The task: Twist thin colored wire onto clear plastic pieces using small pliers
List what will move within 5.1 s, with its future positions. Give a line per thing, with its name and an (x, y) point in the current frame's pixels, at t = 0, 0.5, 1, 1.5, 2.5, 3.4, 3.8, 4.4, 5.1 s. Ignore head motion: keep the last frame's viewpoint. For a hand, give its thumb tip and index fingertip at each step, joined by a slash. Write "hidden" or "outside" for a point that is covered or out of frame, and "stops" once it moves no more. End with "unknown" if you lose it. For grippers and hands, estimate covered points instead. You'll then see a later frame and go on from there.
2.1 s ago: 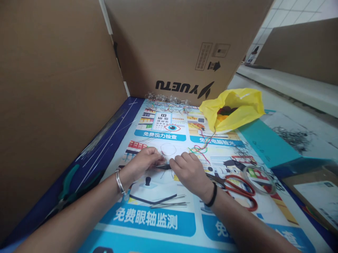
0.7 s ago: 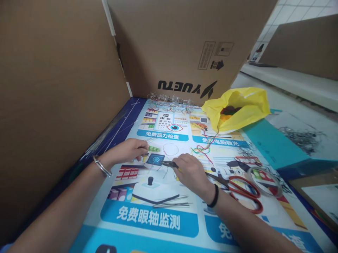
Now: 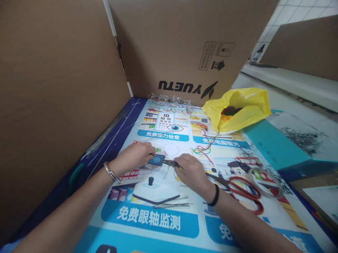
small yellow-handled pliers: (174, 164) (174, 164) (174, 165) (174, 165) (181, 158) (179, 158) (176, 162) (176, 163) (181, 156)
thin bent wire: (165, 167) (165, 167) (165, 167) (165, 166) (173, 159) (163, 154) (165, 157) (166, 158) (166, 155)
left hand: (152, 155)/(152, 159) (150, 157)/(152, 161) (152, 157)/(152, 160) (151, 156)/(153, 159) (171, 156)/(172, 158) (161, 144)/(158, 148) (163, 147)/(158, 151) stops
right hand: (176, 166)/(174, 164) (175, 166)/(173, 164) (175, 167)/(173, 165) (175, 166)/(174, 165) (175, 160)/(176, 165) (184, 157)/(181, 154) (181, 159)/(179, 156) (180, 162)/(182, 166) (185, 156)/(182, 152)

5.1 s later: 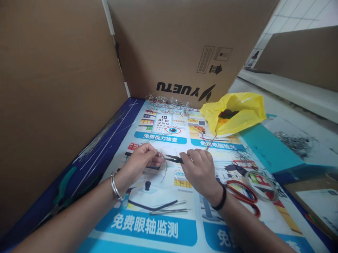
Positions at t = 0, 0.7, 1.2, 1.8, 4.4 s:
small yellow-handled pliers: (178, 160) (168, 170) (170, 170) (170, 170) (189, 155)
thin bent wire: (163, 159) (163, 163) (165, 164) (162, 168) (163, 164)
left hand: (161, 150)/(156, 155) (165, 156)/(159, 160) (164, 157)/(165, 160) (157, 159)/(156, 164) (154, 150)/(151, 157)
right hand: (182, 159)/(180, 155) (173, 168)/(169, 164) (171, 173)/(172, 171) (169, 176)/(173, 170) (190, 107)/(189, 108)

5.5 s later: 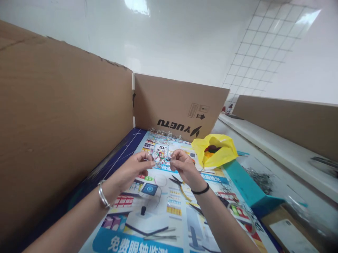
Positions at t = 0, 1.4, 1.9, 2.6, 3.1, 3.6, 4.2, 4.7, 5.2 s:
clear plastic piece cluster with wire: (161, 157) (163, 166) (164, 170) (164, 167) (163, 167) (160, 162) (161, 156) (161, 153) (160, 154)
left hand: (156, 163)/(151, 164) (159, 181)/(152, 165) (164, 181)/(156, 172) (161, 177)/(152, 168) (157, 174)/(152, 172) (151, 156)/(149, 164) (153, 151)/(150, 157) (152, 148)/(150, 154) (154, 150)/(152, 155)
right hand: (171, 162)/(174, 159) (170, 164)/(166, 159) (168, 163)/(163, 162) (172, 162)/(172, 159) (169, 164)/(170, 168) (169, 160)/(170, 163) (169, 153)/(170, 157) stops

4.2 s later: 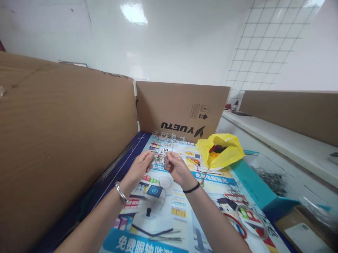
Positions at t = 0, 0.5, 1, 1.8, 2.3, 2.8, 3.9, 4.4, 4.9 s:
clear plastic piece cluster with wire: (160, 159) (159, 155) (159, 157) (177, 148) (182, 143) (186, 145) stops
left hand: (153, 154)/(151, 160) (153, 151)/(151, 157) (154, 153)/(153, 158) (163, 152)/(163, 150) (150, 149)/(150, 148) (151, 151)/(150, 151) (150, 169)/(151, 170) (154, 174)/(154, 175) (153, 172)/(154, 172)
right hand: (168, 155)/(170, 159) (168, 155)/(170, 157) (168, 156)/(170, 158) (182, 147)/(184, 148) (188, 139)/(187, 139) (188, 143)/(189, 142) (172, 182)/(173, 180) (201, 210)/(199, 202) (192, 201)/(189, 184)

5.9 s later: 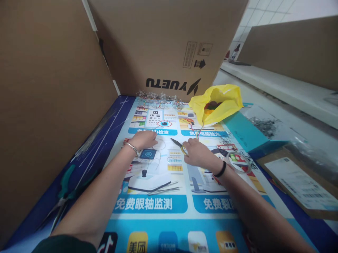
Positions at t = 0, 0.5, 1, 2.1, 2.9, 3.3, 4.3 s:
small yellow-handled pliers: (181, 145) (181, 145) (179, 148) hidden (180, 157) (184, 140) (182, 144)
thin bent wire: (158, 149) (158, 149) (159, 144) (158, 136) (161, 136) (168, 136) (171, 138)
left hand: (155, 141)/(153, 142) (155, 139)/(155, 141) (155, 139)/(154, 141) (153, 126)/(152, 130) (160, 129)/(158, 134) (166, 133)/(167, 139) (171, 137)/(167, 143)
right hand: (188, 155)/(185, 148) (188, 153)/(185, 149) (180, 150)/(183, 151) unknown

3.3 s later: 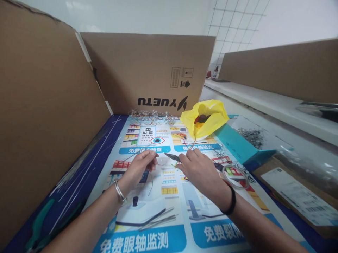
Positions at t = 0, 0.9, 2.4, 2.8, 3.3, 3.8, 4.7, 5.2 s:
small yellow-handled pliers: (176, 158) (174, 162) (166, 147) (164, 153) (171, 151) (168, 157) (172, 151) (169, 156)
thin bent wire: (156, 159) (159, 159) (158, 162) (162, 163) (158, 161) (163, 165) (154, 159) (151, 156)
left hand: (155, 153)/(158, 159) (161, 157)/(158, 163) (158, 157)/(159, 163) (163, 161)/(163, 168) (156, 156)/(159, 161) (162, 163)/(165, 170) (155, 157)/(154, 160) (154, 155)/(153, 159)
right hand: (178, 165)/(183, 162) (174, 168)/(177, 165) (166, 156)/(165, 156) (164, 158)/(164, 161) (172, 156)/(173, 160) (170, 162)/(169, 165) (171, 156)/(171, 155) (168, 162)/(169, 156)

